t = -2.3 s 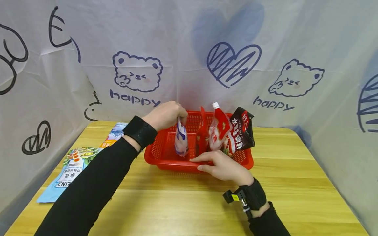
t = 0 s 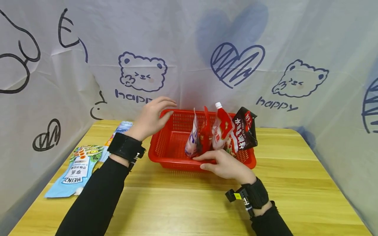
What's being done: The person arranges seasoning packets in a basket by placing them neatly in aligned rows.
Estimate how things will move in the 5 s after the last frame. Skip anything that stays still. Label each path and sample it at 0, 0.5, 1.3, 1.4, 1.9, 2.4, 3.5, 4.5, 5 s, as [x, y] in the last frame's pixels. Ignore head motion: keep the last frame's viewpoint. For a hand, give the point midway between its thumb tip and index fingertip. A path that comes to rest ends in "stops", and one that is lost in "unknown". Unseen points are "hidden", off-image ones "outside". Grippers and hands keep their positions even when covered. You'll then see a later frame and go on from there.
light blue salt pouch with orange band: [118, 132] [118, 132] [118, 132] [129, 140] [131, 141] [135, 139] [145, 133] [176, 139] [187, 145]
left hand: [174, 109] [135, 106] [123, 129] [124, 131] [127, 131] [129, 126] [135, 113] [173, 125] [188, 135]
right hand: [196, 161] [196, 161] [196, 161] [196, 161] [196, 161] [196, 161] [196, 161] [195, 155] [204, 136]

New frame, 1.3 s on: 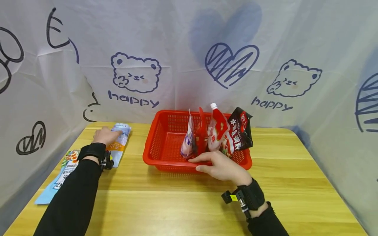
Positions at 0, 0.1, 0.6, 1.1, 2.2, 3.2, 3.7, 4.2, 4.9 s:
light blue salt pouch with orange band: [118, 144] [119, 144] [121, 145] [124, 143] hidden [168, 143] [181, 148] [185, 154] [187, 155]
left hand: [117, 131] [118, 133] [121, 133] [123, 128] [129, 115] [168, 127] [182, 137] [190, 145] [190, 146]
right hand: [191, 163] [191, 162] [192, 163] [191, 162] [192, 163] [190, 157] [199, 137] stops

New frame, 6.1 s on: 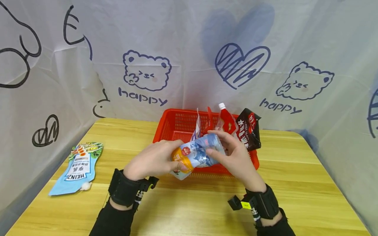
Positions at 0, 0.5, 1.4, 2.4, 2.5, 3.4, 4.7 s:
light blue salt pouch with orange band: [194, 155] [195, 160] [202, 147] [196, 157] [197, 160] [197, 154] [194, 149]
left hand: [185, 159] [188, 162] [185, 141] [184, 145] [186, 146] [185, 140] [182, 136]
right hand: [205, 141] [204, 147] [219, 134] [204, 150] [202, 153] [203, 148] [199, 145]

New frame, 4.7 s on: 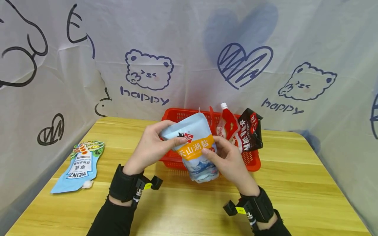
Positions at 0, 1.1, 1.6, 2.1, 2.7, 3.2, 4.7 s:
light blue salt pouch with orange band: [196, 148] [186, 166] [188, 163] [181, 145] [177, 133] [178, 132] [184, 135]
left hand: [184, 136] [183, 148] [183, 141] [174, 122] [174, 113] [178, 115] [187, 118]
right hand: [201, 144] [187, 156] [192, 155] [200, 153] [198, 160] stops

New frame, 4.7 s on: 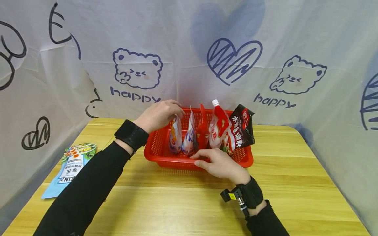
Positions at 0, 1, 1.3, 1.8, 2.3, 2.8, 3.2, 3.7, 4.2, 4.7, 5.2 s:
light blue Heinz spouted pouch: [71, 168] [71, 168] [71, 168] [74, 172] [87, 169] [101, 151] [102, 143] [115, 140] [149, 141] [180, 152] [184, 158]
left hand: [179, 116] [108, 122] [91, 138] [82, 154] [93, 152] [105, 131] [107, 116] [124, 111] [150, 118] [179, 133] [189, 140]
right hand: [191, 158] [191, 158] [191, 158] [191, 159] [192, 159] [191, 158] [191, 158] [191, 158] [192, 146] [199, 136] [198, 137]

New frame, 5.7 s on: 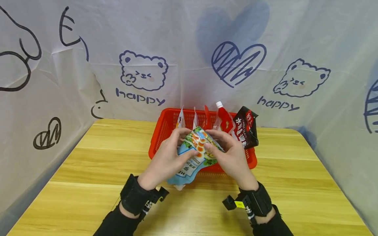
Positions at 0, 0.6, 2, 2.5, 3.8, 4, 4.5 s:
left hand: [194, 142] [188, 147] [186, 152] [179, 140] [182, 148] [185, 150] [180, 141]
right hand: [204, 138] [211, 132] [205, 146] [211, 140] [197, 155] [195, 159] [193, 157]

